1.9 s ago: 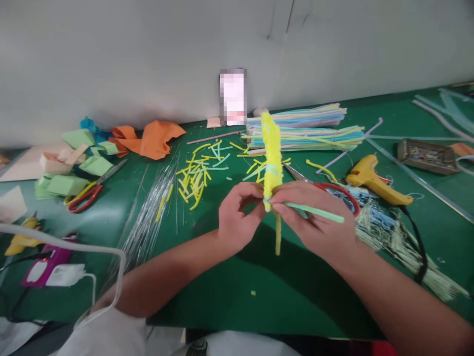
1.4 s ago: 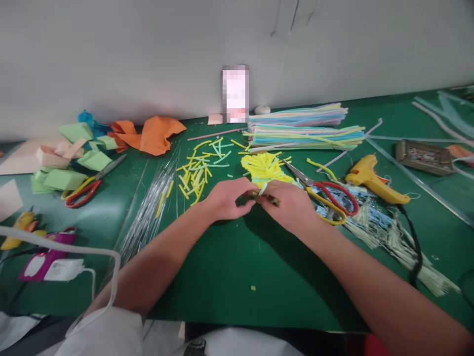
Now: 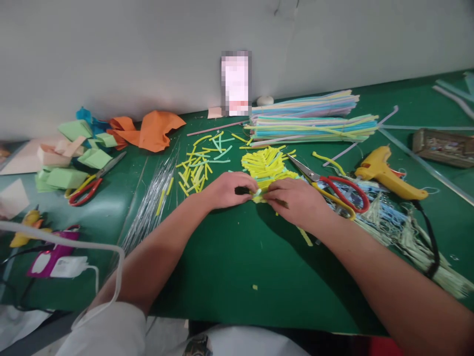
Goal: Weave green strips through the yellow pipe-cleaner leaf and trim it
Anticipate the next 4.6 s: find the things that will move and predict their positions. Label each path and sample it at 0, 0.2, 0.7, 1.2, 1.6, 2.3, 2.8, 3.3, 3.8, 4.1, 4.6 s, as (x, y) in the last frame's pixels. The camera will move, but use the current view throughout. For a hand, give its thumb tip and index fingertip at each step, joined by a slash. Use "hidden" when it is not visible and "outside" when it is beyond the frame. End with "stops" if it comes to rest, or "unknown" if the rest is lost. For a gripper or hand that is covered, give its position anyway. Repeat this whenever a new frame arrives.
yellow pipe-cleaner leaf with green stripes: (267, 171) (268, 171) (268, 171) (268, 171) (268, 172) (274, 179) stops
light green pipe-cleaner strip: (258, 195) (259, 194) (265, 194) (268, 196) (260, 198) (253, 188) (252, 185) (253, 181) stops
large scissors with red and yellow handles: (329, 188) (329, 188) (329, 188) (329, 188) (329, 188) (323, 187) (331, 185) (358, 204) (303, 220) (302, 221) (294, 217)
left hand: (256, 198)/(256, 198) (254, 195)/(255, 199) (256, 195)/(258, 197) (256, 196)/(260, 197) (256, 194)/(260, 199) (258, 192)/(258, 195) (258, 189)/(257, 193) (258, 186)/(257, 189) stops
right hand: (269, 199)/(263, 200) (270, 198)/(263, 200) (269, 198)/(264, 201) (269, 199)/(265, 199) (270, 198)/(263, 200) (336, 200)/(335, 184) (344, 199)/(339, 183) (350, 218)/(368, 195) (310, 235)/(312, 215) (309, 238)/(310, 219) (296, 226)/(296, 213)

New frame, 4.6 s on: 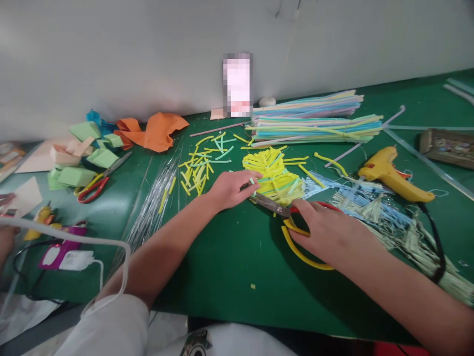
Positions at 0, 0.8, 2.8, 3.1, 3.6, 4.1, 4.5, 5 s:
yellow pipe-cleaner leaf with green stripes: (273, 177) (273, 177) (250, 192) stops
light green pipe-cleaner strip: (253, 181) (255, 182) (263, 201) (262, 202) (274, 190) (267, 186) stops
large scissors with red and yellow handles: (293, 218) (291, 217) hidden (323, 209) (327, 213) (331, 220) (329, 221) (322, 217)
left hand: (258, 186)/(257, 187) (259, 186)/(258, 188) (265, 202)/(270, 200) (267, 202)/(270, 201) (275, 197)/(267, 200) (275, 192)/(260, 196) (277, 190)/(255, 194) (277, 190)/(260, 193)

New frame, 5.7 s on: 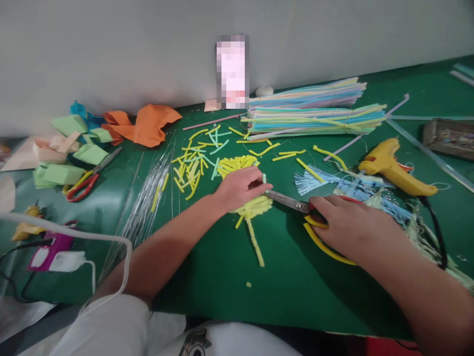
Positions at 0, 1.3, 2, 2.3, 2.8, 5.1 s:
yellow pipe-cleaner leaf with green stripes: (246, 190) (246, 190) (243, 187) (246, 189) (244, 188) (240, 171)
large scissors with red and yellow handles: (311, 212) (309, 215) (325, 185) (319, 188) (333, 190) (333, 190)
left hand: (272, 186)/(255, 190) (270, 183)/(255, 188) (199, 164)/(202, 162) (244, 179)/(241, 181) (242, 177)/(241, 178) (217, 160)/(224, 165)
right hand: (317, 220)/(318, 217) (313, 221)/(315, 219) (327, 192)/(338, 175) (308, 190)/(308, 181) (260, 187)/(264, 188) (259, 175)/(261, 172)

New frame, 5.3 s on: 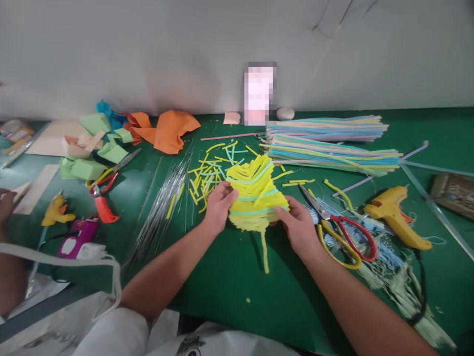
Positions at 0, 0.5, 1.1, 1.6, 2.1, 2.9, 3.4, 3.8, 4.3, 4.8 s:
yellow pipe-cleaner leaf with green stripes: (255, 195) (258, 212) (254, 228) (255, 228) (253, 227) (253, 227) (253, 219) stops
left hand: (235, 190)/(234, 186) (248, 201)/(243, 201) (248, 201)/(242, 204) (249, 199)/(244, 200) (241, 203)/(242, 198) (248, 197)/(245, 197) (244, 196)/(239, 196) (240, 193)/(238, 192) (242, 193)/(246, 189) (241, 189)/(245, 186)
right hand: (273, 207)/(273, 202) (284, 200)/(286, 197) (276, 204)/(274, 200) (279, 204)/(276, 200) (275, 205)/(272, 201) (276, 204)/(272, 200) (285, 202)/(278, 189) (284, 200)/(280, 201) (277, 200)/(271, 210) (274, 204)/(273, 212)

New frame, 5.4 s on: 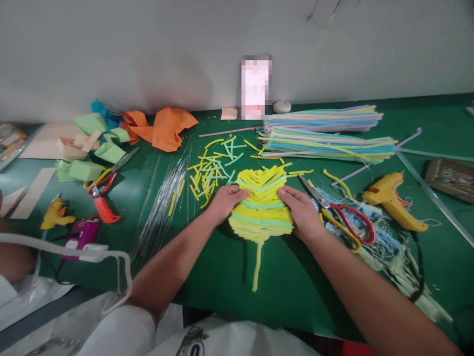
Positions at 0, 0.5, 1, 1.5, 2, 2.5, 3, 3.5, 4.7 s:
yellow pipe-cleaner leaf with green stripes: (261, 204) (252, 184) (254, 182) (259, 177) (260, 179) (259, 178) (257, 181) (260, 184) (261, 188)
left hand: (252, 193)/(251, 199) (238, 180)/(243, 178) (237, 179)/(241, 177) (239, 182)/(241, 176) (242, 184)/(241, 176) (234, 179)/(241, 175) (235, 180)/(240, 177) (238, 183)/(241, 180) (243, 187)/(242, 186)

